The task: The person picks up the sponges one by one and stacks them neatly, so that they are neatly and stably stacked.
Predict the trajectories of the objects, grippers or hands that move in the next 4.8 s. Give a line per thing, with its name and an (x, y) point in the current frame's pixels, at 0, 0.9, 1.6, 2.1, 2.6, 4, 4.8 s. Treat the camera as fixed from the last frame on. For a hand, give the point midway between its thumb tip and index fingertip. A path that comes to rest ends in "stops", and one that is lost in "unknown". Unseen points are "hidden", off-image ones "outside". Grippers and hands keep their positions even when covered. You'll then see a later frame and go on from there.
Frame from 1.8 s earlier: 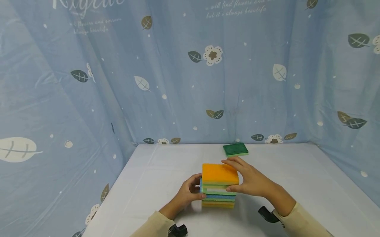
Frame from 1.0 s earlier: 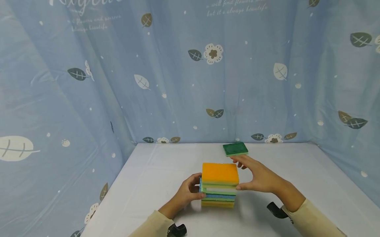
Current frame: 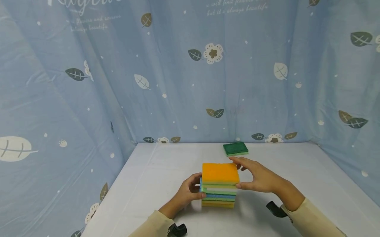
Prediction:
right hand: (231, 172) (237, 168) (240, 163) (239, 158) (238, 154) (235, 156) (237, 158)

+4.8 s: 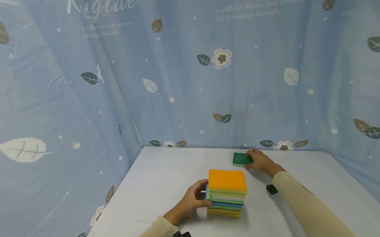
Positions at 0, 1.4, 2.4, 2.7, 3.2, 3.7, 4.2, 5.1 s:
dark green sponge: (243, 159) (240, 162) (240, 160) (240, 158) (239, 157) (234, 161) (232, 166) (228, 173)
right hand: (245, 164) (241, 166) (241, 162) (240, 161) (239, 160) (235, 165) (232, 169) (227, 177)

